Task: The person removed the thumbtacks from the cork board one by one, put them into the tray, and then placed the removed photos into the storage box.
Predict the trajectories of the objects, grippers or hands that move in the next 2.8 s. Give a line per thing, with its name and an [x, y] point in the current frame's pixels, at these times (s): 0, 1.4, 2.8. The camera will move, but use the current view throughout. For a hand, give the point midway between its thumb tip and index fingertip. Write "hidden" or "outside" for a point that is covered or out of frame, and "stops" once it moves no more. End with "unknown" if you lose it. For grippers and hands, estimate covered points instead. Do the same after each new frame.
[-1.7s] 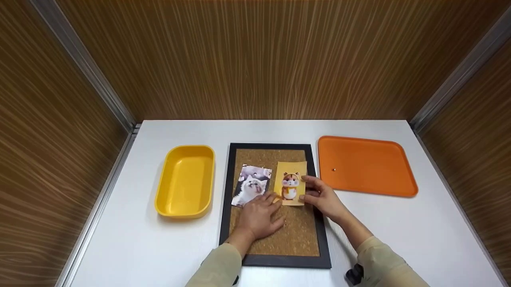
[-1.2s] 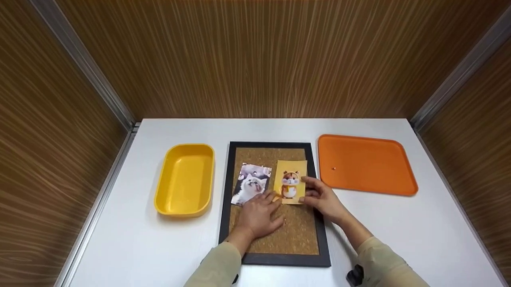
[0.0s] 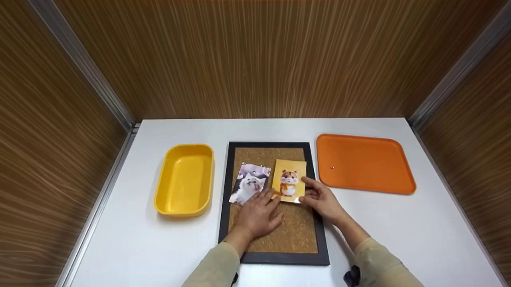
yellow cartoon hamster photo: [289, 181] [288, 179] [280, 167]
left hand: [286, 203] [280, 201] [203, 179]
right hand: [304, 187] [304, 183] [297, 174]

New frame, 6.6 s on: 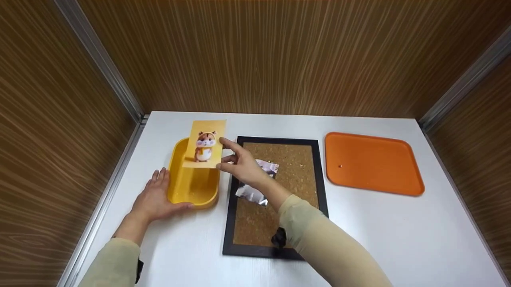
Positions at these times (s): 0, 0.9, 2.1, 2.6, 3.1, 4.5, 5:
yellow cartoon hamster photo: [204, 144] [199, 158] [197, 169] [198, 169] [199, 170] stops
right hand: [222, 150] [215, 162] [210, 170] [211, 171] [210, 171] [209, 169] [220, 160]

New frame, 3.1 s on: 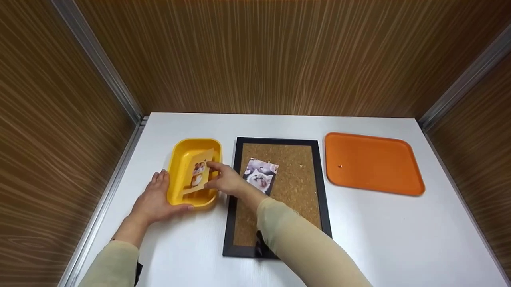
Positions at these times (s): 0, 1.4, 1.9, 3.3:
right hand: [210, 172] [209, 170] [219, 161] [279, 149]

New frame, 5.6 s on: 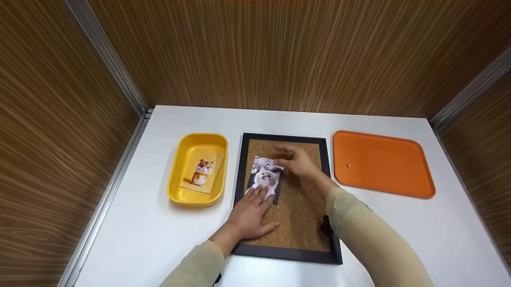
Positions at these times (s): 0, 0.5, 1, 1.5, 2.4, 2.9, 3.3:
right hand: [279, 153] [275, 156] [273, 159] [272, 161] stops

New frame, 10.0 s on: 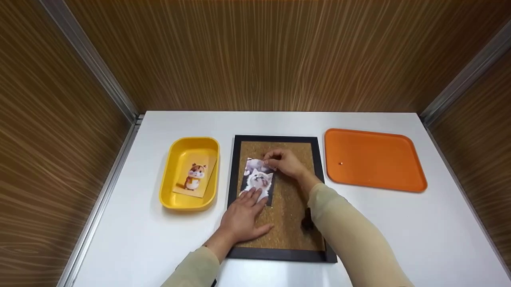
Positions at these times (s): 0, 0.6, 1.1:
small metal thumbtack: [264, 161] [275, 154] hidden
right hand: [269, 159] [280, 152] unknown

